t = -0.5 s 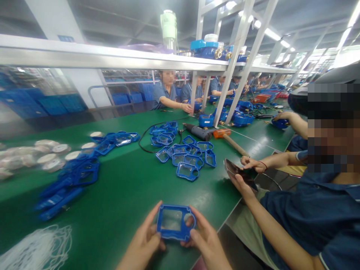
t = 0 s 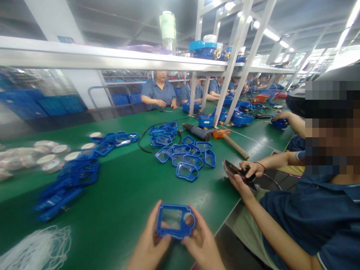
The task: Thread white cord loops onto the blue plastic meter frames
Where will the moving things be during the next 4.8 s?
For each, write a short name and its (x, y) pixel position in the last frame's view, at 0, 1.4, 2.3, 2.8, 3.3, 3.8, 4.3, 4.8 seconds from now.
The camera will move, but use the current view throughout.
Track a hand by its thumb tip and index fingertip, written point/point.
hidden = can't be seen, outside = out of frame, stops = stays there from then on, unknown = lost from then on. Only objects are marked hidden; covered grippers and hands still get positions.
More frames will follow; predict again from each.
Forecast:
left hand: (169, 230)/(158, 204) (168, 228)/(160, 203) (173, 226)/(162, 201) (175, 225)/(159, 202) (174, 221)/(157, 200) (175, 222)/(157, 200) (162, 226)/(164, 204) (164, 230)/(167, 207)
right hand: (184, 235)/(189, 208) (187, 231)/(193, 205) (179, 232)/(192, 202) (181, 228)/(195, 202) (182, 229)/(194, 202) (184, 225)/(189, 202) (186, 227)/(192, 204) (188, 233)/(190, 204)

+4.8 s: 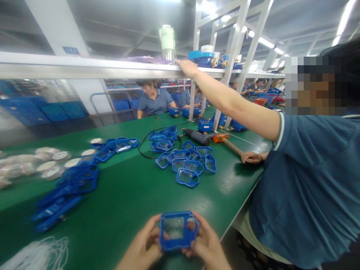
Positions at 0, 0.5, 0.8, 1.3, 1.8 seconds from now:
blue plastic meter frame: (178, 230) (177, 240) (176, 246) (173, 259) (172, 263)
left hand: (165, 241)/(167, 215) (163, 239)/(167, 230) (163, 237)/(164, 240) (159, 247)/(165, 249) (153, 248)/(159, 258)
right hand: (189, 244)/(191, 213) (193, 240)/(190, 219) (192, 234)/(187, 224) (192, 251)/(184, 247) (191, 250)/(185, 249)

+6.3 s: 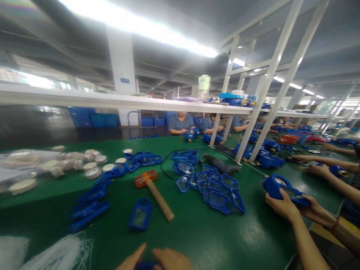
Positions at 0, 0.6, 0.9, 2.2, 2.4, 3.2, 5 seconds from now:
blue plastic meter frame: (146, 265) (163, 267) (167, 266) stops
thin white cord loop: hidden hidden hidden outside outside (236, 261) hidden
right hand: (164, 258)/(162, 247) outside/(165, 258) outside (243, 212)/(227, 211) (250, 205)/(230, 204) (226, 259)/(220, 252) unknown

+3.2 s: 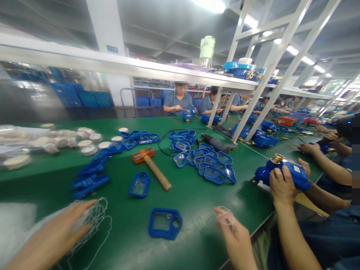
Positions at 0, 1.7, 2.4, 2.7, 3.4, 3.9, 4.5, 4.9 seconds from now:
thin white cord loop: (226, 218) hidden (158, 249) outside (180, 263) (139, 269) outside outside

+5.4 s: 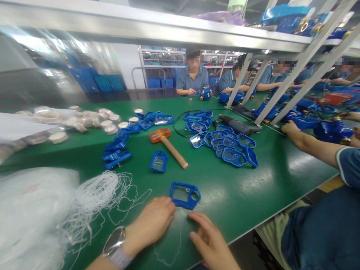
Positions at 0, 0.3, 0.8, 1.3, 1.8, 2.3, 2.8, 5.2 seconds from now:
thin white cord loop: (169, 240) (165, 234) (163, 233) (175, 218) (185, 195) (184, 196) (184, 198) (191, 192)
left hand: (173, 213)/(172, 217) (164, 213)/(163, 221) (160, 213)/(164, 218) (161, 206)/(162, 210) (176, 183)/(172, 187) (175, 182)/(173, 182) (176, 185)/(178, 183) (177, 196)/(172, 177)
right hand: (193, 233)/(187, 217) (179, 239)/(174, 240) (173, 241)/(168, 224) (190, 222)/(188, 225) (200, 188)/(198, 188) (196, 188)/(192, 185) (195, 189)/(189, 188) (207, 200)/(204, 185)

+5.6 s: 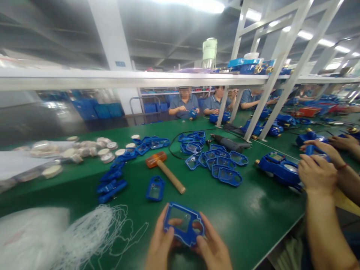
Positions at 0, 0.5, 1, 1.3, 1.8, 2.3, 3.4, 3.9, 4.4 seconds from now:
blue plastic meter frame: (183, 224) (183, 225) (182, 224) (182, 225) (183, 226) (185, 228) (183, 242) (181, 254) (185, 250)
left hand: (170, 223)/(165, 208) (165, 224)/(168, 210) (168, 227)/(165, 209) (175, 232)/(165, 211) (180, 234)/(165, 212) (178, 235)/(167, 211) (173, 231)/(177, 224) (180, 234)/(176, 244) (181, 236)/(184, 247)
right hand: (200, 233)/(198, 214) (200, 231)/(200, 214) (191, 237)/(197, 212) (188, 239)/(198, 212) (186, 240)/(198, 214) (194, 240)/(199, 214) (198, 233)/(194, 233) (193, 238)/(192, 247) (193, 236)/(194, 245)

